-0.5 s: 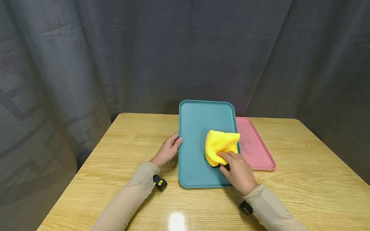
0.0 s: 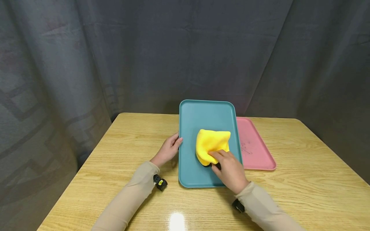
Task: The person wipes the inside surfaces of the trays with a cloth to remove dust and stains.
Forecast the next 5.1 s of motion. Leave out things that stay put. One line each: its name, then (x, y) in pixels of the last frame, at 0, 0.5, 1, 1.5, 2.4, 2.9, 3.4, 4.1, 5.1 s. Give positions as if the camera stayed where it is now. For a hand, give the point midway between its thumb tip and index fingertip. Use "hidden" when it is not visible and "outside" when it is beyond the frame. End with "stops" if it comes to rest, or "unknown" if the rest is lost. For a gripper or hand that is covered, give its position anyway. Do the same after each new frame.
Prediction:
yellow cloth: (212, 146) (203, 146) (195, 149) (193, 150) (193, 152) (198, 153) (207, 153) (222, 151) (226, 157)
right hand: (213, 161) (204, 162) (196, 165) (193, 167) (194, 169) (200, 169) (209, 168) (224, 166) (228, 171)

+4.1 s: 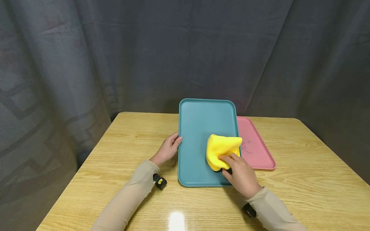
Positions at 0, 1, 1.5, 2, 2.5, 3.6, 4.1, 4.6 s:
yellow cloth: (222, 151) (226, 156) (223, 160) (215, 160) (198, 163) (205, 169) (220, 168) hidden
right hand: (224, 165) (227, 171) (225, 174) (217, 175) (201, 178) (211, 186) (226, 184) unknown

